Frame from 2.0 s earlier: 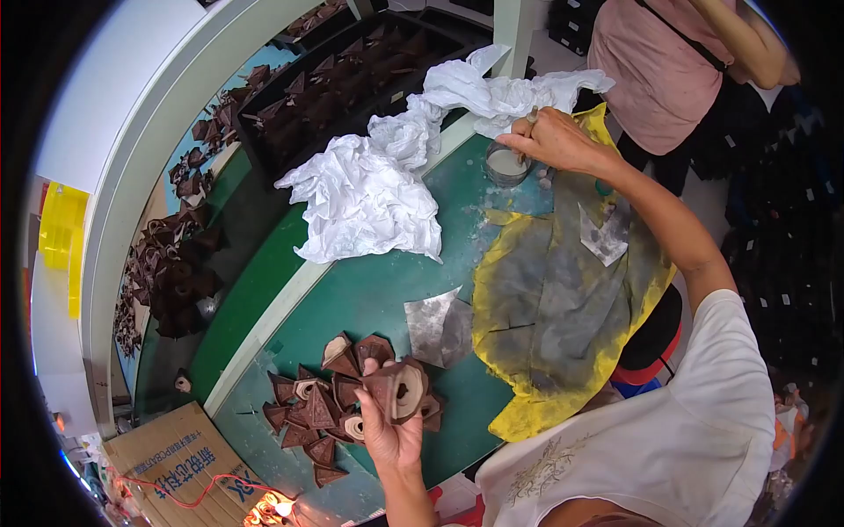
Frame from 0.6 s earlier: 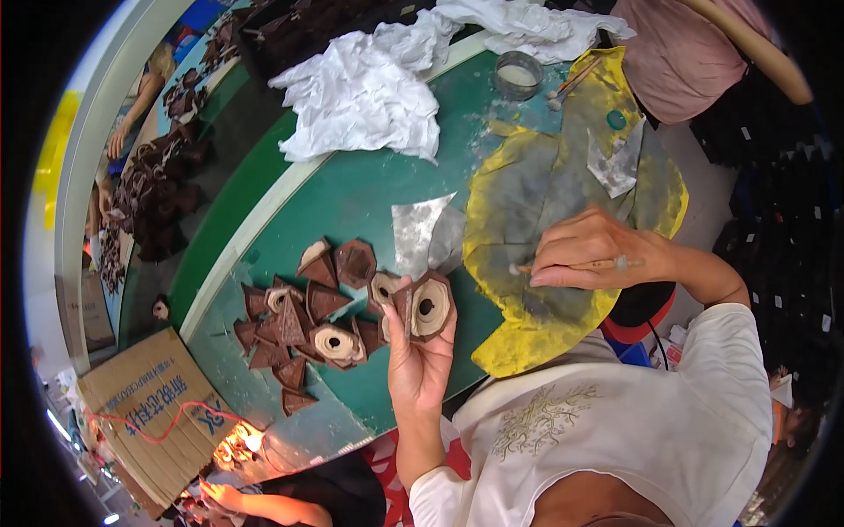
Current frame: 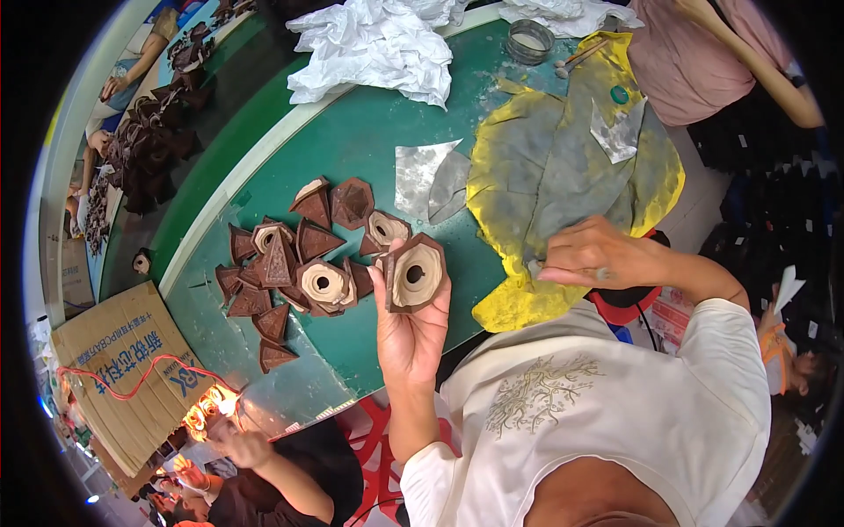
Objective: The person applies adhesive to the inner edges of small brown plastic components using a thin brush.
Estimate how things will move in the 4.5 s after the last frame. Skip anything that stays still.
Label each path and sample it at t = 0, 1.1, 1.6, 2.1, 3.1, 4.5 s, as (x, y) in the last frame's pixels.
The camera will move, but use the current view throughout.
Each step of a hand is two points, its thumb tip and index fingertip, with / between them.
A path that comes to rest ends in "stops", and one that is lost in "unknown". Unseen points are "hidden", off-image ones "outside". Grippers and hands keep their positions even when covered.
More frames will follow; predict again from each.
thin wooden brush: (580, 271) (558, 225) (557, 210) (525, 254) (497, 303) (512, 336)
brown plastic cone with cream interior: (414, 274) (393, 301) (409, 296) (403, 294) stops
left hand: (360, 282)/(391, 246) (356, 298)/(377, 263) (374, 291)/(393, 253) (373, 293)/(392, 257) (380, 296)/(395, 257) (382, 293)/(398, 260)
right hand: (551, 282)/(566, 271) (508, 231)/(518, 225) (510, 220)/(514, 214) (461, 256)/(467, 259) (452, 304)/(447, 298) (475, 346)/(468, 337)

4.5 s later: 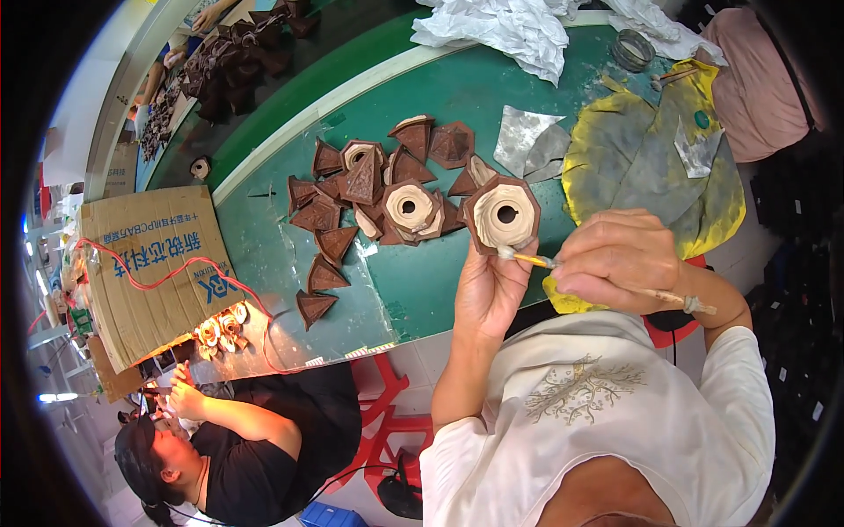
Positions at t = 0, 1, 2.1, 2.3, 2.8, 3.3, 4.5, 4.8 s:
thin wooden brush: (607, 281) (625, 249) (624, 202) (629, 203) (605, 196) (582, 197) (551, 241) (561, 234)
brown plastic cone with cream interior: (505, 216) (504, 216) (421, 146) (275, 98) (297, 26) stops
brown plastic cone with cream interior: (326, 158) (326, 158) (326, 158) (326, 158) (332, 157) (378, 168) (444, 198) (445, 198)
left hand: (470, 228)/(493, 202) (466, 228)/(486, 196) (376, 159)/(400, 134) (247, 109)/(267, 94) (323, 168)/(342, 137) (349, 181)/(365, 146) (396, 207)/(427, 177) (399, 204)/(427, 174)
right hand: (568, 286)/(567, 270) (587, 250)/(590, 237) (603, 187)/(603, 189) (601, 186)/(601, 191) (575, 183)/(579, 185) (553, 179)/(553, 173) (490, 232)/(494, 211) (505, 222)/(517, 205)

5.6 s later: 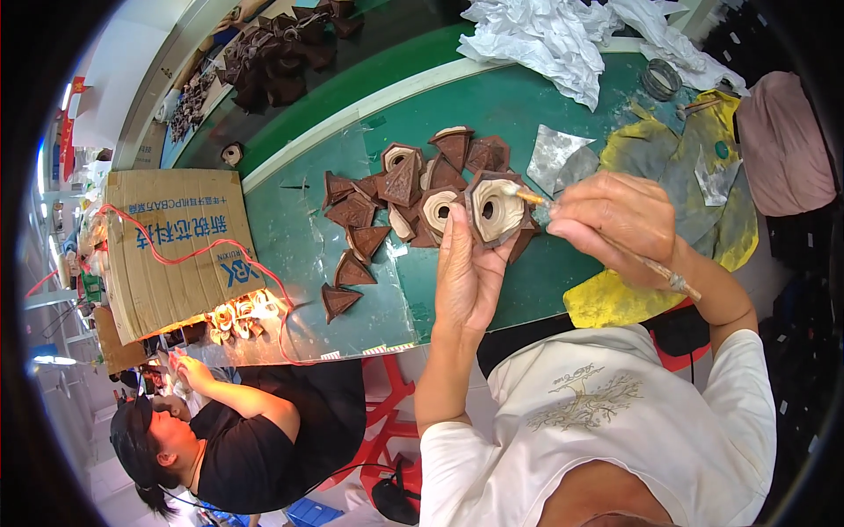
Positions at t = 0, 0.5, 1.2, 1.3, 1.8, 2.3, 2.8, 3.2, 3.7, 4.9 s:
thin wooden brush: (603, 240) (588, 272) (585, 260) (591, 238) (609, 230) (616, 214) (634, 212) (604, 225) (592, 233) (621, 240)
brown plastic cone with cream interior: (494, 208) (496, 210) (505, 216) (506, 214) (439, 124) (352, 29) stops
brown plastic cone with cream interior: (401, 159) (401, 159) (401, 159) (401, 159) (401, 159) (383, 166) (382, 118) (488, 174) (498, 185) (504, 190)
left hand: (450, 213)/(470, 184) (454, 213)/(483, 190) (464, 215)/(495, 195) (465, 213)/(497, 192) (397, 123)/(431, 108) (426, 138)/(380, 146) (354, 108)/(379, 93) (447, 171)/(482, 139) (453, 191)/(494, 153) (459, 190)/(496, 165)
right hand: (558, 235)/(566, 223) (539, 264)/(541, 253) (539, 261)/(544, 246) (544, 236)/(549, 224) (578, 228)/(580, 219) (584, 206)/(587, 205) (600, 198)/(603, 194) (549, 211)/(563, 186) (541, 215)/(552, 198) (574, 231)/(581, 220)

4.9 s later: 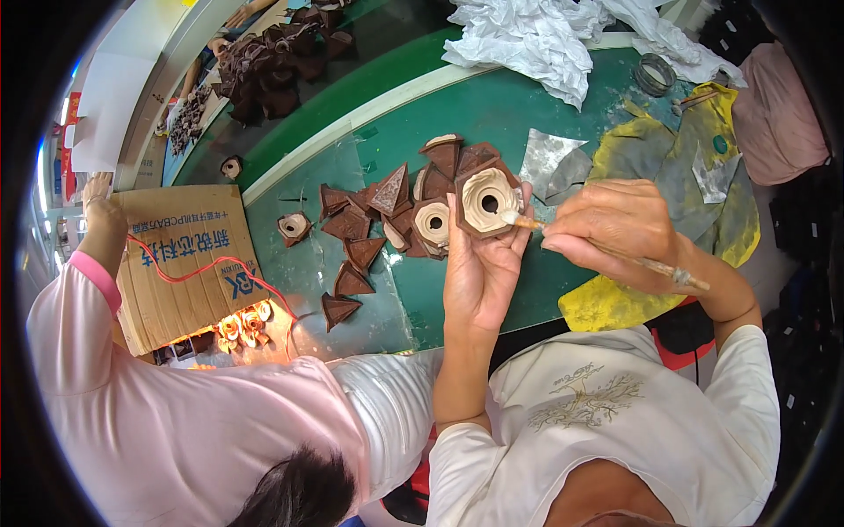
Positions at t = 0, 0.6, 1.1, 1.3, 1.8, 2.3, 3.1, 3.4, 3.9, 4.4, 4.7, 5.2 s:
thin wooden brush: (607, 250) (583, 238) (598, 230) (577, 247) (579, 214) (584, 195) (556, 204) (547, 247) (538, 279) (540, 258) (536, 216) (523, 261)
brown plastic cone with cream interior: (489, 202) (491, 207) (492, 207) (493, 204) (484, 207) (296, 99) (326, 50) stops
brown plastic cone with cream interior: (293, 228) (293, 228) (293, 228) (293, 228) (293, 228) (293, 228) (296, 224) (383, 234) (398, 253) (397, 248) (386, 250) (381, 255)
left hand: (446, 203)/(483, 175) (448, 211)/(485, 182) (448, 208)/(483, 179) (450, 209)/(488, 179) (445, 205)/(477, 178) (271, 109)/(310, 97) (288, 227)/(299, 203) (345, 219)/(381, 190) (380, 225)/(412, 197) (392, 223)/(418, 197) (386, 230)/(408, 195) (395, 231)/(418, 195)
right hand: (559, 243)/(564, 232) (530, 241)/(529, 226) (552, 220)/(555, 208) (535, 236)/(535, 224) (537, 199)/(537, 187) (557, 174)/(555, 173) (521, 199)/(516, 191) (502, 244)/(496, 230) (486, 270)/(485, 259) (494, 250)/(495, 241) (481, 217)/(484, 209) (472, 248)/(469, 243)

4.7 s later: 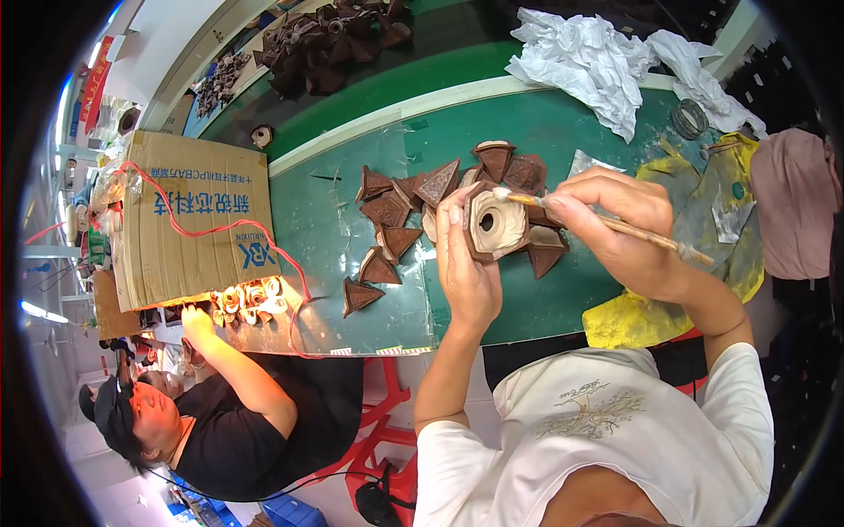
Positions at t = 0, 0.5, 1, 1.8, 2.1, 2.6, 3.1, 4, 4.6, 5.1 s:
thin wooden brush: (604, 223) (588, 262) (588, 283) (618, 219) (644, 214) (636, 209) (623, 208) (610, 232) (613, 237) (612, 239)
brown plastic cone with cream interior: (494, 221) (499, 222) (501, 225) (494, 206) (370, 69) (401, 38) stops
brown plastic cone with cream interior: (439, 183) (439, 183) (439, 183) (439, 183) (439, 183) (423, 176) (493, 180) (511, 191) (512, 197) (519, 200)
left hand: (446, 216)/(472, 186) (453, 219)/(478, 189) (457, 217)/(482, 190) (447, 190)/(472, 170) (343, 68)/(363, 61) (440, 171)/(430, 148) (451, 179)/(483, 155) (471, 193)/(490, 171) (475, 198)/(504, 177) (482, 203)/(516, 185)
right hand: (554, 216)/(558, 209) (542, 244)/(540, 238) (541, 273)/(543, 264) (581, 203)/(581, 202) (607, 197)/(609, 197) (607, 195)/(608, 197) (580, 192)/(582, 182) (570, 215)/(576, 202) (569, 225)/(573, 214) (563, 235)/(567, 223)

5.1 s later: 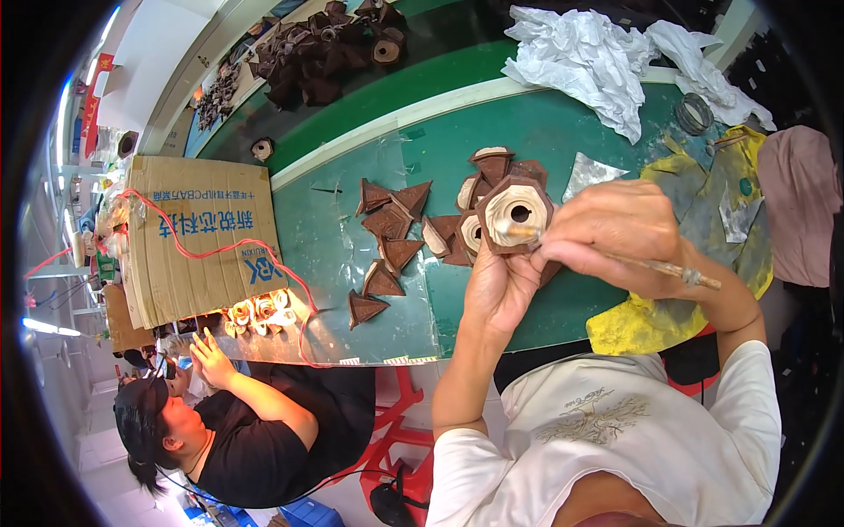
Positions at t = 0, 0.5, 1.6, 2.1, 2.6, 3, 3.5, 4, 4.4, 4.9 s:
thin wooden brush: (611, 257) (602, 245) (614, 245) (640, 226) (637, 215) (668, 221) (672, 229) (652, 219) (642, 232) (637, 252)
brown plastic cone with cream interior: (516, 215) (522, 214) (517, 184) (457, 97) (411, 76) (372, 63) (372, 63) (372, 63) (372, 63) hidden
brown plastic cone with cream interior: (492, 162) (492, 162) (492, 162) (492, 162) (492, 162) (495, 128) (522, 206) (534, 218) stops
left hand: (481, 215)/(515, 195) (488, 214)/(519, 196) (479, 201)/(502, 182) (415, 110)/(447, 99) (483, 148)/(452, 131) (514, 153)/(484, 116) (548, 228)/(503, 166) (562, 243)/(516, 176) (568, 237)/(513, 176) (567, 237)/(510, 180)
right hand: (560, 254)/(563, 242) (555, 244)/(554, 234) (575, 225)/(581, 219) (604, 222)/(605, 218) (607, 210)/(605, 203) (634, 210)/(636, 211) (632, 221)/(634, 218) (601, 209)/(604, 204) (590, 214)/(593, 211) (587, 232)/(584, 228)

